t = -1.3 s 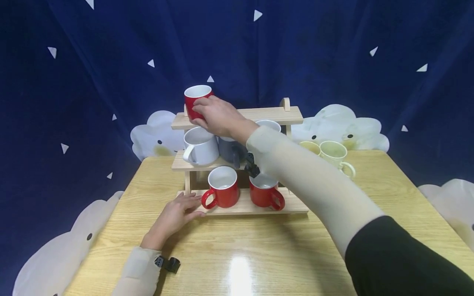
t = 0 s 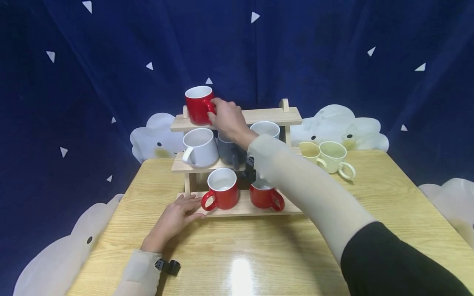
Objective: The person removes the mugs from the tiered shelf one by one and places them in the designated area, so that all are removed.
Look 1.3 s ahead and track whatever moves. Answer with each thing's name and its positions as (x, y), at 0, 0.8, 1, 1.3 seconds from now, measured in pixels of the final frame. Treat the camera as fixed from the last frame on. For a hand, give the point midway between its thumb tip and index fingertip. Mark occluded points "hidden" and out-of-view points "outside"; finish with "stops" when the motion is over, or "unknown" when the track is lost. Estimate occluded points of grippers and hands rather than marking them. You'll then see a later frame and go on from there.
right hand: (213, 107) (224, 108) stops

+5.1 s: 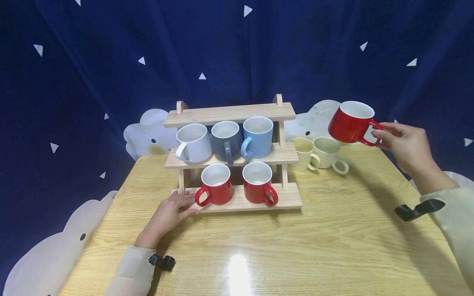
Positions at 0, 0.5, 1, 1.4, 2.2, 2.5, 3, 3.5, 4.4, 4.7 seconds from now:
red mug: (352, 122) (365, 134) (365, 146) (359, 152) (354, 156) stops
right hand: (374, 129) (383, 143) (381, 154) (378, 159) (371, 164) (371, 163) (374, 157) (362, 153) (312, 148) (295, 149)

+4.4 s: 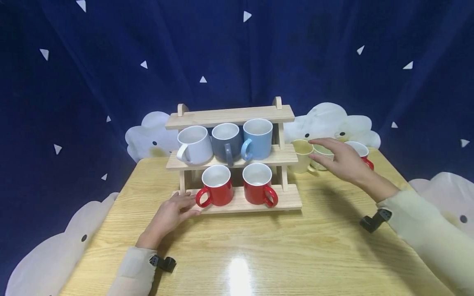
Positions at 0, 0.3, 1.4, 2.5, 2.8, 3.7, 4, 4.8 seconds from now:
light blue mug: (258, 138) (258, 138) (258, 138) (263, 138) (266, 140) (270, 141) (272, 142) (277, 144)
right hand: (311, 149) (294, 150) (250, 153) (259, 155) (268, 155) (287, 149) (293, 148) (300, 145)

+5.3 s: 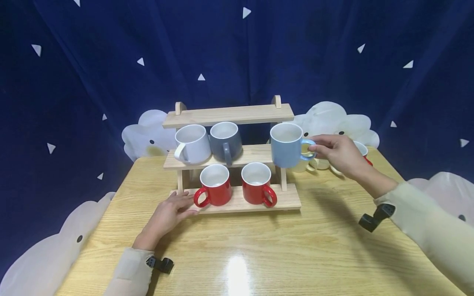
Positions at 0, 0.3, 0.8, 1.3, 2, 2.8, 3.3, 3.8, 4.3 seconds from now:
light blue mug: (286, 145) (296, 144) (315, 140) (344, 134) (378, 130) (392, 137) (389, 143) (383, 152) (380, 154)
right hand: (310, 145) (320, 145) (341, 143) (368, 141) (399, 138) (410, 145) (410, 150) (405, 158) (400, 161)

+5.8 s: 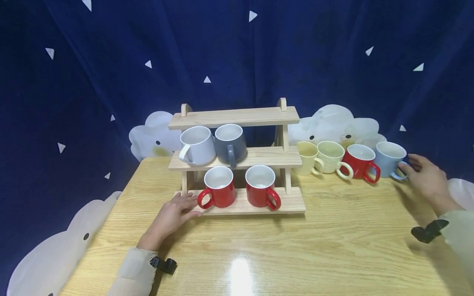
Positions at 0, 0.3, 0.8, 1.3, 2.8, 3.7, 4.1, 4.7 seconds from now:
right hand: (408, 158) (401, 155) (382, 155) (354, 157) (262, 160) (231, 157) (229, 156) (237, 153)

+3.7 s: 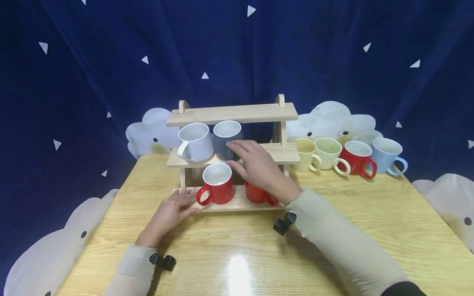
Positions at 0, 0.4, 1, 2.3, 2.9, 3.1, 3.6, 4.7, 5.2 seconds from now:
dark gray mug: (228, 140) (228, 139) (228, 140) (234, 140) (252, 139) (261, 139) (282, 143) (323, 147) (327, 155)
right hand: (229, 154) (228, 153) (236, 150) (257, 145) (277, 145) (285, 146) (305, 152) (348, 158) (351, 168)

